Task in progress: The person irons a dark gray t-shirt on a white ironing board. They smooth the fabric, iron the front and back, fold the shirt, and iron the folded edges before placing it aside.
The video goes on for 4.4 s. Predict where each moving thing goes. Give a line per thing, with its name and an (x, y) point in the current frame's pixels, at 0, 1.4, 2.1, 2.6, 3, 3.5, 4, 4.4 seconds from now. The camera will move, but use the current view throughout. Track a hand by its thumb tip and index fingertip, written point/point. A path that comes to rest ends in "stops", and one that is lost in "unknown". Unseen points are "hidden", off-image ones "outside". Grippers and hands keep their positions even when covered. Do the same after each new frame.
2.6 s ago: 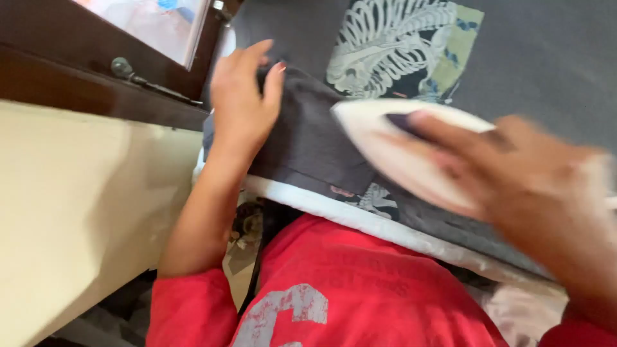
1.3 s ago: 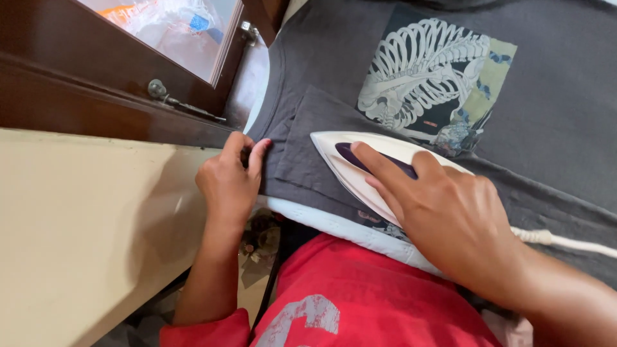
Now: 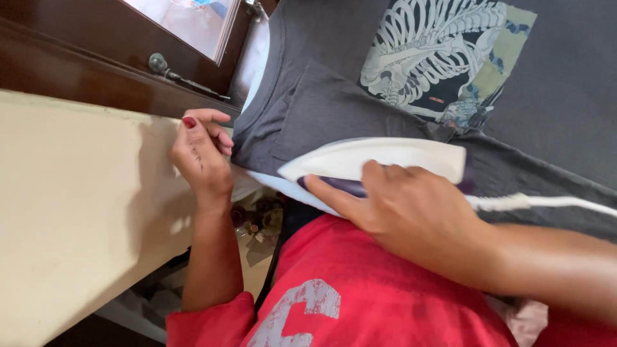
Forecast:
white and purple iron: (381, 173) (600, 251) (584, 223) (588, 267) (578, 218) (397, 133) (384, 127) (360, 116)
left hand: (188, 121)/(225, 120) (368, 118)/(362, 67) (359, 120)/(360, 68) (359, 120)/(359, 69) (317, 114)/(302, 66) (275, 124)/(266, 77) (270, 124)/(268, 76) (260, 130)/(251, 85)
right hand: (376, 192)/(310, 182) (568, 277)/(575, 250) (529, 225)/(587, 229) (531, 291)/(572, 283) (567, 237)/(605, 192) (398, 127)/(348, 96) (342, 118)/(343, 77) (316, 100)/(318, 65)

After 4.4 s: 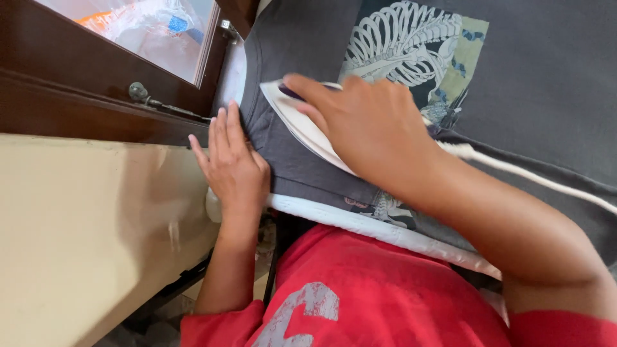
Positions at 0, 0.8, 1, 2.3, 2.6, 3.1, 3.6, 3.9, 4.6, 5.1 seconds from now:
white and purple iron: (337, 125) (335, 145) (336, 146) outside outside outside outside outside outside outside
dark gray t-shirt with skeleton print: (463, 111) (460, 110) (460, 110) (472, 131) (466, 129) (461, 125) (461, 132) (463, 130) (463, 123) (467, 120)
left hand: (244, 147)/(231, 104) (226, 148)/(227, 123) (226, 148)/(226, 123) (248, 89)/(239, 97) (241, 89)/(234, 99) (239, 87)/(231, 97) (235, 89)/(229, 100) (240, 92)/(233, 102) (242, 90)/(233, 94) (239, 88)/(233, 97)
right hand: (295, 113)/(293, 81) (300, 157)/(282, 130) (309, 153)/(278, 133) outside outside outside outside outside outside outside

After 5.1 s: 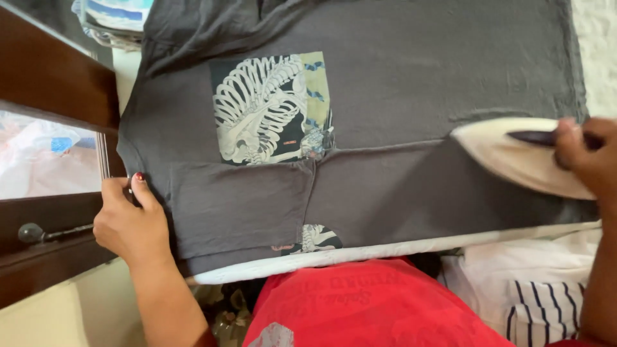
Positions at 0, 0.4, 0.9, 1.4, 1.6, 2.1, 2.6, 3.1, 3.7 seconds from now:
white and purple iron: (535, 154) (472, 147) (430, 112) (479, 86) (487, 192) (539, 108) (509, 19) (423, 6) (512, 102)
right hand: (548, 130)/(576, 162) (468, 127)/(508, 138) (415, 89)/(466, 97) (492, 80)/(528, 96) (473, 179)/(517, 187) (555, 73)/(580, 86) outside/(533, 13) outside (506, 80)/(545, 94)

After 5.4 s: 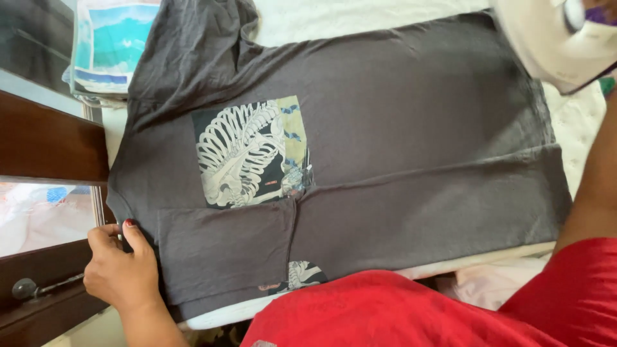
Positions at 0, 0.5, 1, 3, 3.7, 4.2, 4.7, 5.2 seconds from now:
dark gray t-shirt with skeleton print: (328, 164) (325, 166) (324, 172) (347, 191) (355, 218) (355, 212) (339, 220) (316, 221)
left hand: (125, 224)/(118, 234) (123, 227)/(115, 236) (125, 192)/(96, 187) (92, 170)/(96, 160) (155, 281)/(153, 294) (174, 269)/(179, 260) (184, 276)/(187, 279) (133, 285)/(164, 255)

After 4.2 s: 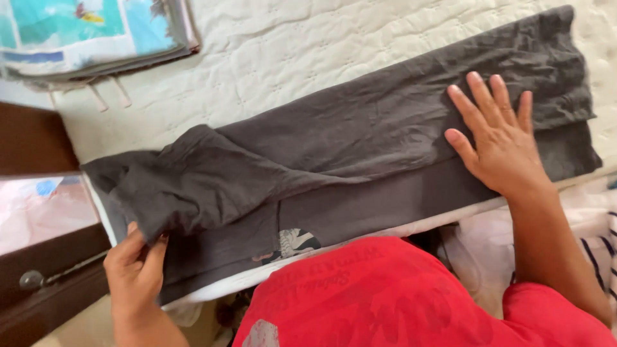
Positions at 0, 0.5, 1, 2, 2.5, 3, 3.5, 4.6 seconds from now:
dark gray t-shirt with skeleton print: (342, 159) (327, 170) (293, 171) (312, 171) (346, 159) (346, 159) (340, 167) (345, 163)
left hand: (160, 235)/(164, 227) (175, 242)/(177, 244) (111, 254)/(138, 222) (76, 167)/(78, 159) (319, 170)/(338, 128) (342, 169)/(361, 115) (376, 164)/(403, 119) (379, 169)/(409, 127)
right hand: (451, 134)/(453, 89) (232, 172)/(218, 127) (255, 283)/(216, 318) (284, 131)/(251, 117) (395, 147)/(389, 105) (472, 101)/(490, 55) (579, 103)/(609, 102) outside/(578, 3)

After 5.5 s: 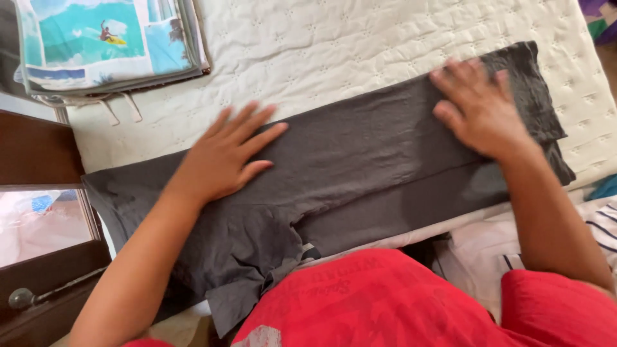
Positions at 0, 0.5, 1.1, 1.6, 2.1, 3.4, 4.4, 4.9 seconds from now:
white and purple iron: hidden hidden (341, 145) (229, 185) (142, 184) (306, 154) (161, 208) (225, 191)
dark gray t-shirt with skeleton print: (337, 173) (317, 182) (269, 203) (248, 227) (239, 223) (232, 222) (233, 230) (251, 228)
left hand: (269, 164)/(282, 125) (117, 170)/(105, 169) (76, 181)/(71, 183) (68, 200)/(51, 209) (138, 247)/(139, 262) (130, 257)/(134, 267) (129, 259)/(133, 275) (132, 249)/(135, 263)

